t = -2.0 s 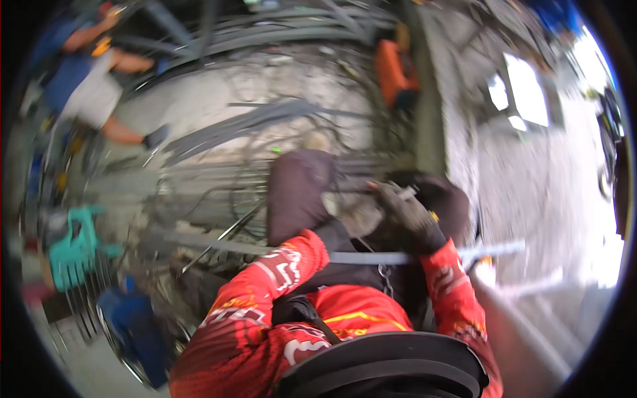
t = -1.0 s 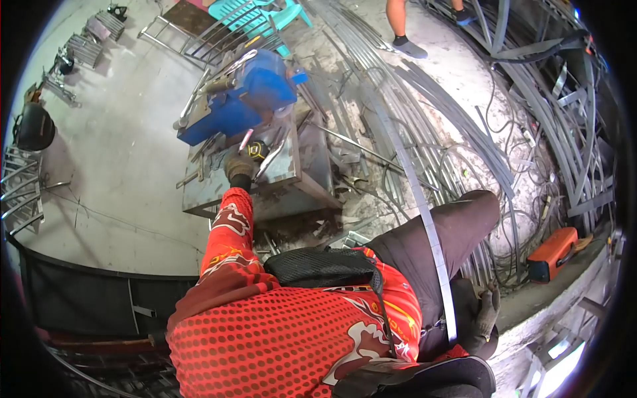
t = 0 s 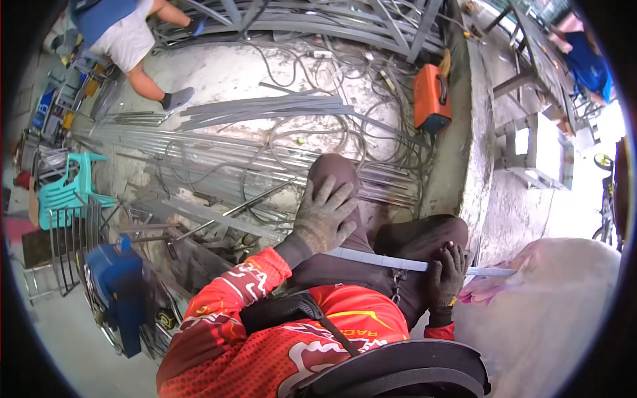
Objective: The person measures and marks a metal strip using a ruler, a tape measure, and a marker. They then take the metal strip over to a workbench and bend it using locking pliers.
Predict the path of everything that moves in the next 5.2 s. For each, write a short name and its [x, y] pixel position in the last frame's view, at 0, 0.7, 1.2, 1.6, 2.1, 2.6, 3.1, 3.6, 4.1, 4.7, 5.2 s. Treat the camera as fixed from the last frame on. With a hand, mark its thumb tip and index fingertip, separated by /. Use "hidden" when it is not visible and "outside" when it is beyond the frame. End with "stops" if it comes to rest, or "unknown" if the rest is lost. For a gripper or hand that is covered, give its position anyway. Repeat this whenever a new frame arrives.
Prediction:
long flat metal strip: [333, 252] [350, 241] [288, 255] [263, 254] [205, 284] [272, 242] [237, 149] [177, 223] [114, 321] [93, 321] [73, 301]
left hand: [352, 227]/[354, 201] [366, 204]/[359, 178] [374, 216]/[353, 233] [329, 199]/[325, 205] [217, 227]/[224, 231] [257, 261]/[271, 262] [268, 184]/[284, 189] [209, 254]/[231, 252] [170, 397]/[189, 395] [87, 382]/[105, 384] [54, 337]/[68, 343]
right hand: [438, 264]/[445, 252] [458, 224]/[455, 214] [470, 210]/[457, 196] [400, 129]/[396, 123] [268, 117]/[271, 114] [210, 122]/[214, 124] [179, 118]/[184, 117] unknown

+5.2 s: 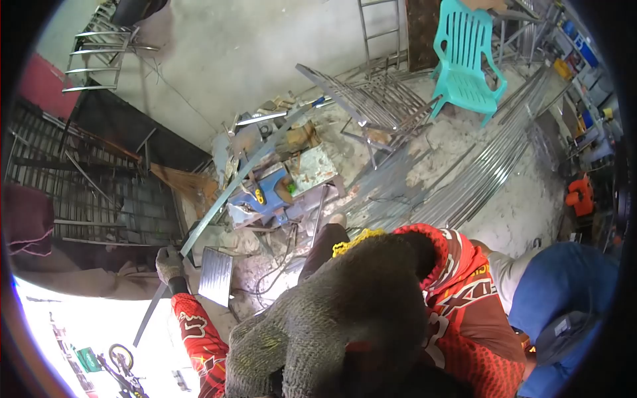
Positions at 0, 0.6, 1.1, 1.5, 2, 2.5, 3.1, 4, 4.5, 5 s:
long flat metal strip: [224, 196] [244, 165] [247, 151] [290, 132] [321, 126] [322, 125] [329, 123] [253, 117] [227, 121] [235, 131]
left hand: [171, 246]/[173, 251] [194, 195]/[195, 200] [222, 141]/[221, 147] [279, 114]/[279, 112] [304, 107]/[303, 103] [299, 112]/[296, 112] [305, 109]/[301, 109] [216, 108]/[210, 117] [149, 141]/[147, 141] [167, 145]/[163, 146]
right hand: outside [264, 144]/[248, 146] [328, 101]/[336, 82] [329, 103]/[337, 90] [334, 107]/[343, 94] [334, 106]/[341, 94] [336, 106]/[342, 93] [331, 99]/[342, 89] stops

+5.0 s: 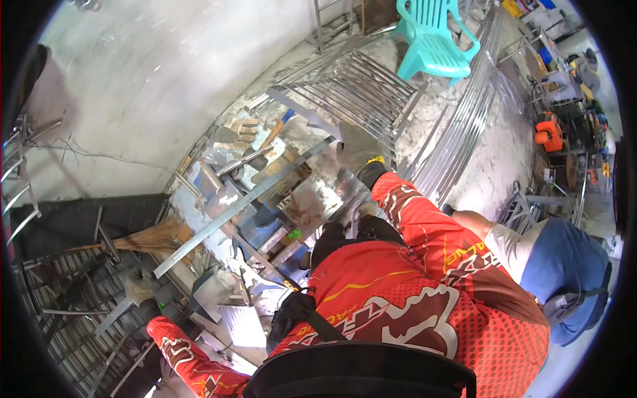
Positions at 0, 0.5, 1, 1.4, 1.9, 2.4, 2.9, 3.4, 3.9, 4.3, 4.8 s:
long flat metal strip: [219, 219] [238, 208] [258, 179] [295, 153] [308, 146] [297, 153] [284, 161] [285, 159] [302, 149] stops
left hand: [145, 269]/[142, 271] [167, 253]/[167, 258] [262, 185]/[254, 182] [286, 162]/[283, 159] [298, 158]/[296, 150] [265, 176]/[261, 165] [209, 224]/[213, 224] [212, 220]/[214, 220] [219, 287]/[220, 285] [388, 319]/[387, 317] [385, 312]/[384, 309]
right hand: [340, 145]/[344, 127] [341, 146]/[343, 130] [336, 144]/[339, 123] [337, 145]/[340, 123] [337, 146]/[341, 126] [341, 146]/[345, 124] [341, 146]/[344, 124] [339, 143]/[341, 124] [340, 150]/[339, 130] [403, 203]/[399, 198] [438, 205]/[433, 200]

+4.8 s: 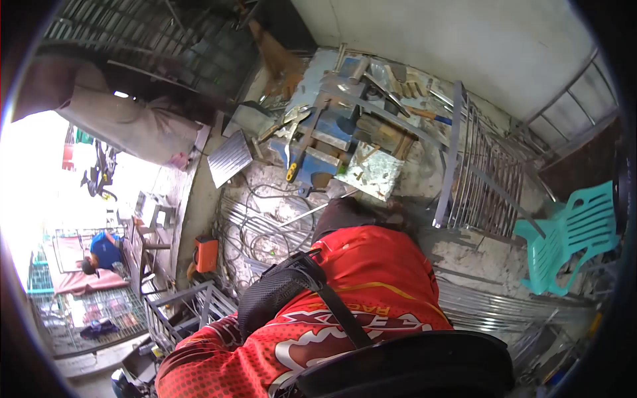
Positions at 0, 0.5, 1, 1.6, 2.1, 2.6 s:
left hand: [293, 280]/[295, 278] [289, 167]/[292, 164] [284, 138]/[289, 137] [280, 131]/[284, 122] [277, 132]/[278, 116] [294, 136]/[281, 112]
right hand: [417, 295]/[420, 289] [415, 244]/[412, 236] [157, 123]/[132, 123] [183, 84]/[177, 99] [356, 175]/[359, 173] [369, 168]/[373, 163]

